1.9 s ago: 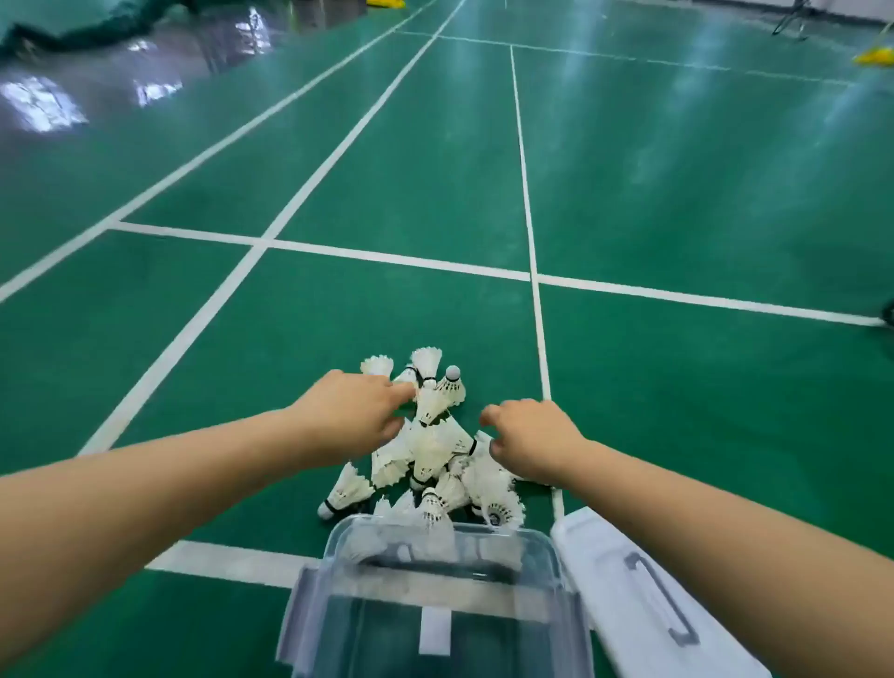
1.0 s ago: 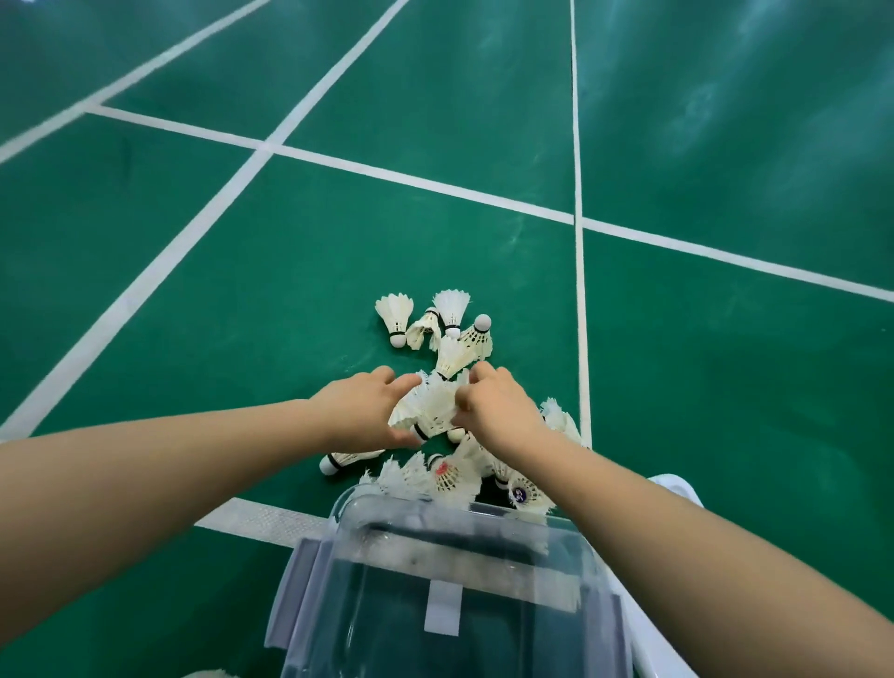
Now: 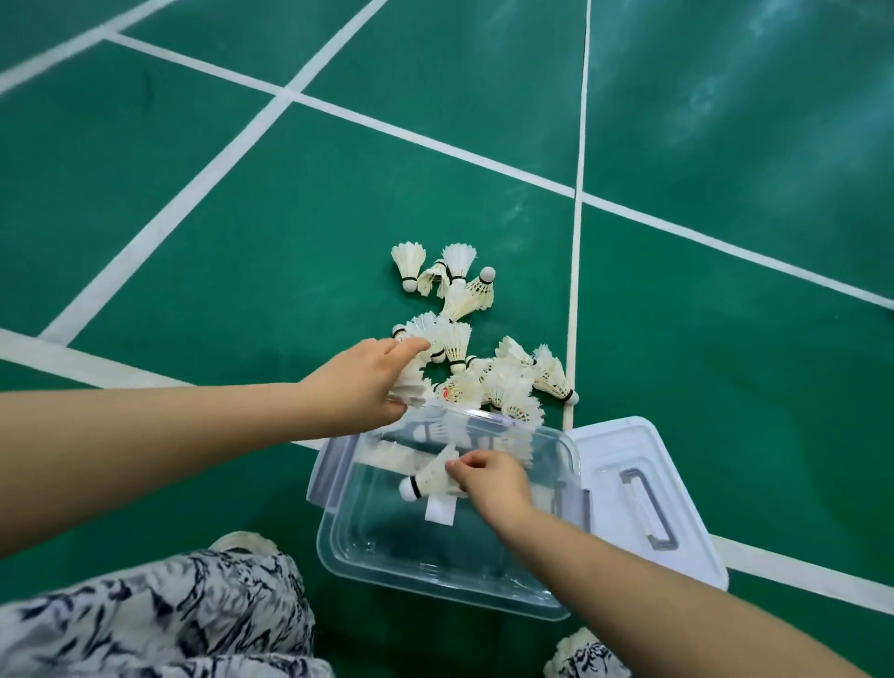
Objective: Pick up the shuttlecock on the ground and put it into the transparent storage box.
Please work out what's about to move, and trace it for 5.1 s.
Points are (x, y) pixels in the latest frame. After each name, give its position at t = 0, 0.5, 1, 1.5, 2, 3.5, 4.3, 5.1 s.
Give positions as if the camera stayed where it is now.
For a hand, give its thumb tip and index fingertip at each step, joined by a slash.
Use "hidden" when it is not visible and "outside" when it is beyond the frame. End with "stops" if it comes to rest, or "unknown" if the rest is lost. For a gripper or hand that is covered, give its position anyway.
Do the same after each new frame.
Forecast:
white feather shuttlecock: (430, 479) (391, 458) stops
white feather shuttlecock: (411, 384) (407, 403) (442, 431) (457, 469) (424, 461) stops
white feather shuttlecock: hidden hidden hidden hidden hidden (483, 364) (489, 404) (492, 485)
white feather shuttlecock: hidden hidden hidden hidden hidden hidden (467, 383) (434, 439)
white feather shuttlecock: hidden hidden hidden hidden hidden hidden (443, 386) (411, 399)
white feather shuttlecock: (460, 390) (460, 390) (460, 390) (460, 390) (460, 390) (460, 390) (432, 404) (385, 421)
left hand: (408, 396)/(432, 334) (404, 417)/(434, 354) (445, 459)/(469, 389) (449, 414)/(462, 359) (422, 401)/(426, 395) (427, 375)/(437, 317) (434, 417)/(477, 340) (400, 437)/(418, 363)
right hand: (445, 462)/(441, 475) (406, 453)/(405, 466) (433, 440)/(437, 456) (465, 465)/(460, 486) (423, 463)/(432, 469) (463, 378)/(467, 364) (456, 387)/(456, 355) (461, 445)/(435, 425)

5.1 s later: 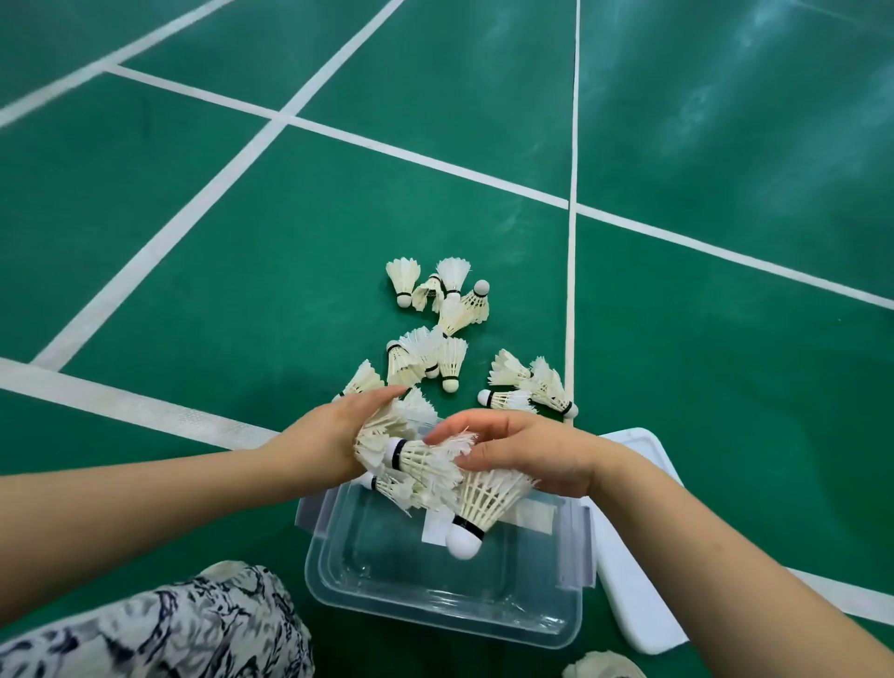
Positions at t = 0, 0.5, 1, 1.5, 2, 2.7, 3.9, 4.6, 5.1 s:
white feather shuttlecock: (483, 506) (467, 467) (448, 488) (464, 515) (479, 521) (431, 486) hidden hidden hidden
white feather shuttlecock: (425, 459) (422, 439) (411, 424) (417, 424) (413, 422) (417, 422) (517, 505) (460, 496) (464, 497)
white feather shuttlecock: (402, 417) (399, 420) (391, 413) (394, 409) (393, 409) (394, 411) (425, 449) (421, 466) (424, 497)
white feather shuttlecock: (377, 440) (379, 433) (370, 424) (374, 422) (372, 425) (377, 424) (408, 444) (404, 461) (411, 488)
left hand: (392, 457)/(408, 379) (398, 453)/(407, 374) (393, 437)/(393, 359) (397, 436)/(395, 356) (396, 439)/(396, 360) (403, 437)/(403, 360) (411, 466)/(430, 385) (417, 482)/(433, 399) (412, 523)/(434, 439)
right hand: (451, 464)/(423, 444) (444, 427)/(450, 400) (480, 482)/(484, 476) (460, 531)/(482, 510) (501, 499)/(491, 515) (445, 480)/(436, 489) (523, 481)/(513, 480) (474, 495)/(476, 493) (402, 526)/(423, 515)

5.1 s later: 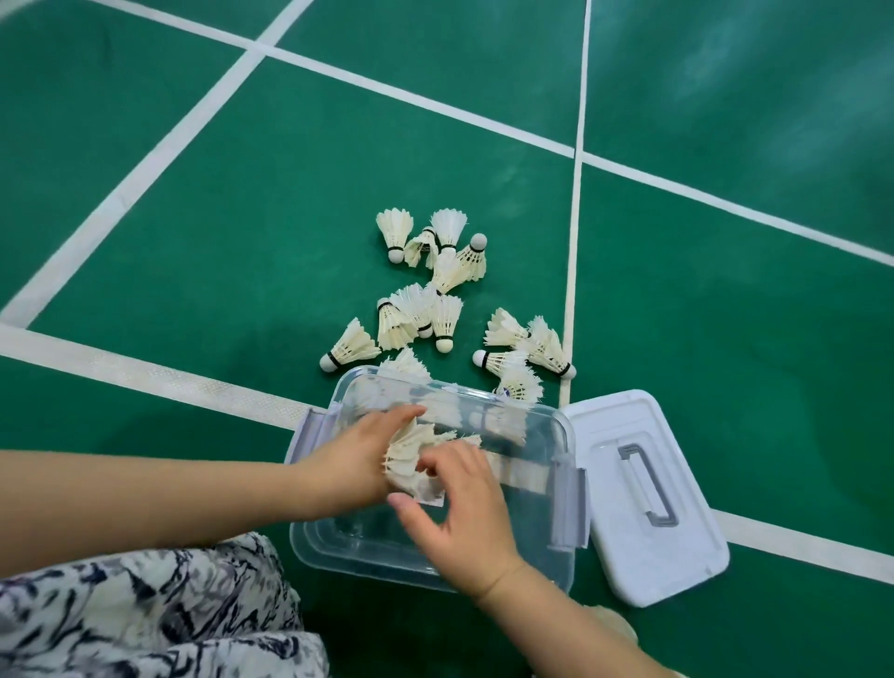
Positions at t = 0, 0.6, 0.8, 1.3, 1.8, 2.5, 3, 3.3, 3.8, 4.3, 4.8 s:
white feather shuttlecock: (416, 461) (516, 451) (502, 458) (483, 459) (485, 463) (488, 470) stops
white feather shuttlecock: (404, 452) (398, 419) (399, 419) (401, 421) (413, 414) (369, 519) (373, 512) stops
left hand: (404, 487)/(428, 401) (385, 442)/(418, 364) (382, 440)/(415, 365) (380, 437)/(424, 368) (390, 428)/(448, 357) (366, 403)/(394, 362) (358, 390)/(391, 359) (391, 380)/(425, 365) (441, 406)/(473, 381) (499, 365)/(513, 334) (506, 356)/(513, 306)
right hand: (392, 492)/(415, 480) (519, 450)/(516, 454) (521, 477)/(509, 463) (487, 475)/(482, 472) (423, 446)/(430, 419) (387, 531)/(391, 545) (390, 515)/(405, 504) (464, 449)/(468, 443) (513, 443)/(517, 432) (606, 382)/(598, 372) (550, 372)/(550, 320)

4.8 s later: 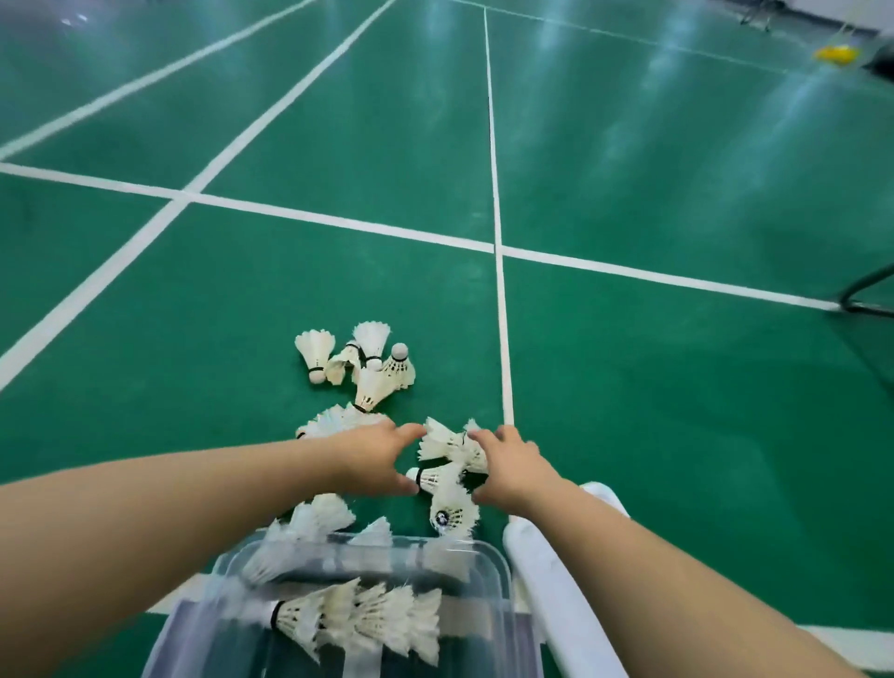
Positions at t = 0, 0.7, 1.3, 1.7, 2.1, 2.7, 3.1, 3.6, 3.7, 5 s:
white feather shuttlecock: (475, 450) (466, 447) (477, 431) (425, 403) (378, 583) outside stops
white feather shuttlecock: (441, 442) (437, 439) (471, 461) (390, 428) (280, 573) (318, 634) (322, 636) (366, 636) (382, 666) outside
left hand: (421, 484)/(427, 422) (431, 497)/(426, 456) (445, 492)/(440, 423) (403, 482)/(407, 441) (253, 651)/(261, 595) outside/(308, 645) outside/(305, 654) (319, 654)/(335, 575) (311, 641)/(329, 562) (259, 489)/(270, 478)
right hand: (476, 490)/(471, 429) (485, 459)/(476, 465) (472, 446)/(491, 455) (416, 432)/(431, 427) (393, 582)/(410, 641) outside (357, 655)/(348, 633) (381, 631)/outside (404, 666)/outside (380, 514)/(372, 535)

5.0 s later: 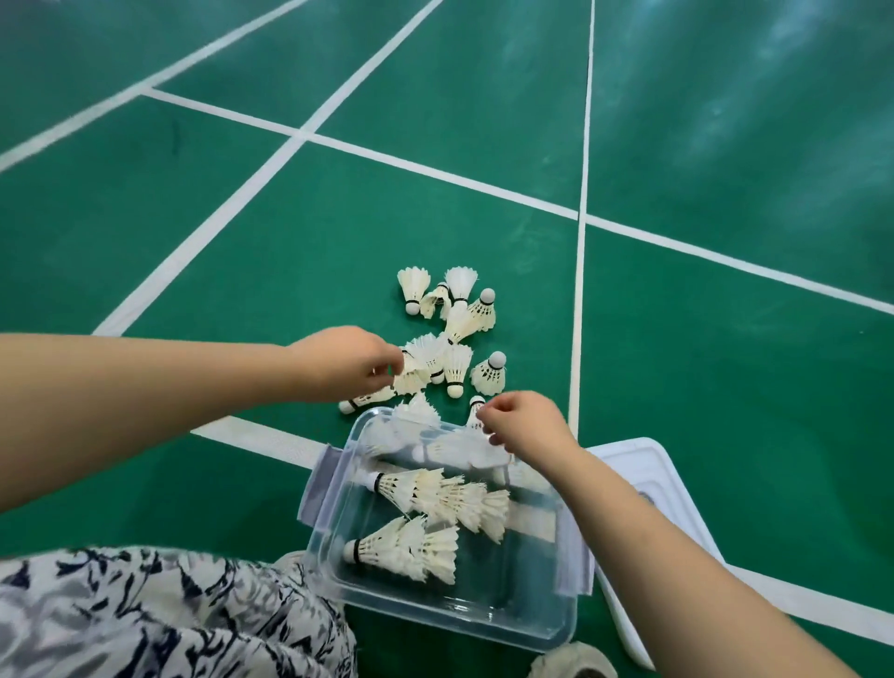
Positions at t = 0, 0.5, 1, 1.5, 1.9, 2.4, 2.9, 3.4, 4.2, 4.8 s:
white feather shuttlecock: (416, 414) (416, 414) (405, 403) (458, 375) (467, 398) (440, 447) (434, 470) (439, 492) (513, 541) (467, 572)
white feather shuttlecock: hidden hidden (421, 391) (495, 367) (505, 394) (500, 518) (448, 553) (463, 564) stops
left hand: (396, 371)/(400, 367) (363, 409)/(369, 368) (369, 402)/(358, 398) (383, 374)/(369, 360) (473, 410)/(473, 387) (437, 460)/(437, 430) (431, 481)/(432, 452) (435, 504)/(434, 469) (460, 490)/(467, 462) (434, 478)/(442, 461)
right hand: (483, 409)/(475, 424) (398, 406)/(427, 403) (406, 401)/(419, 401) (477, 373)/(484, 386) (487, 393)/(486, 412) (520, 495)/(534, 531) (454, 543)/(456, 555) (474, 519)/(476, 539) (521, 527)/(527, 547) (495, 576)/(475, 579)

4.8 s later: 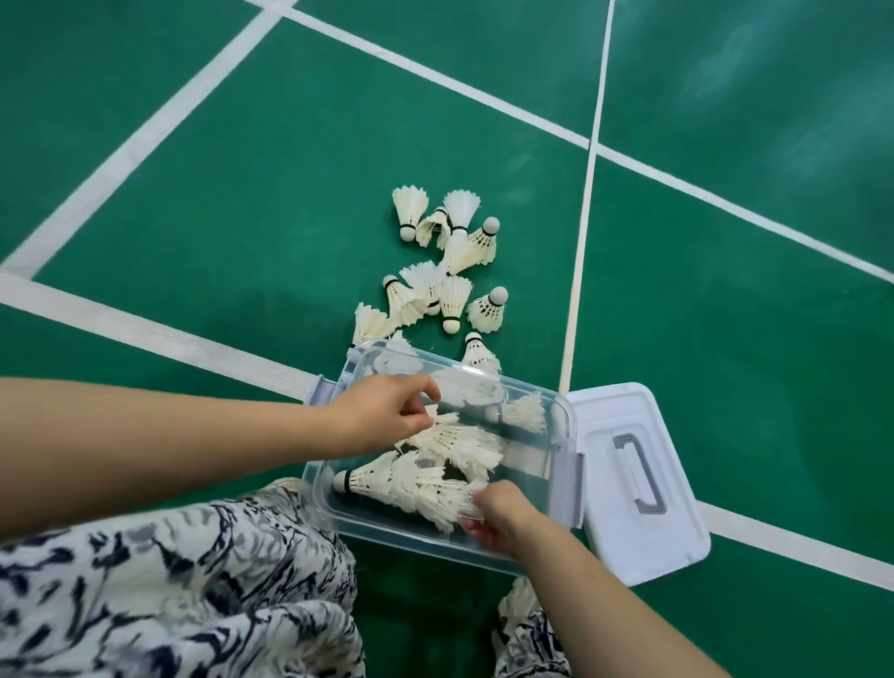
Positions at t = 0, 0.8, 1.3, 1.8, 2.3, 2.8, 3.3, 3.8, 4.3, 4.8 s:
white feather shuttlecock: (455, 503) (476, 508) stops
white feather shuttlecock: (425, 284) (425, 284) (431, 284) (476, 261) (494, 416) (470, 469) (491, 474) (507, 477) (527, 481) hidden
white feather shuttlecock: (454, 302) (454, 302) (445, 305) (510, 280) (549, 450) (552, 447) (557, 443) (517, 459) (452, 440) (468, 470)
white feather shuttlecock: (487, 310) (487, 310) (508, 312) (534, 315) (582, 470) (577, 483) (586, 482) (565, 476) (557, 460) (551, 470)
left hand: (434, 416)/(442, 398) (435, 286)/(434, 278) (428, 290)/(419, 295) (477, 258)/(455, 263) (488, 403)/(485, 422) (476, 462)/(457, 472) (509, 468)/(471, 453) (511, 436)/(497, 424) (449, 434)/(441, 444) (463, 470)/(453, 479)
right hand: (485, 509)/(465, 511) (500, 312)/(518, 283) (440, 294)/(451, 278) (503, 263)/(539, 279) (546, 410)/(578, 421) (555, 417)/(576, 435) (564, 417)/(594, 438) (521, 425)/(511, 419) (538, 403)/(530, 399) (536, 416)/(528, 415)

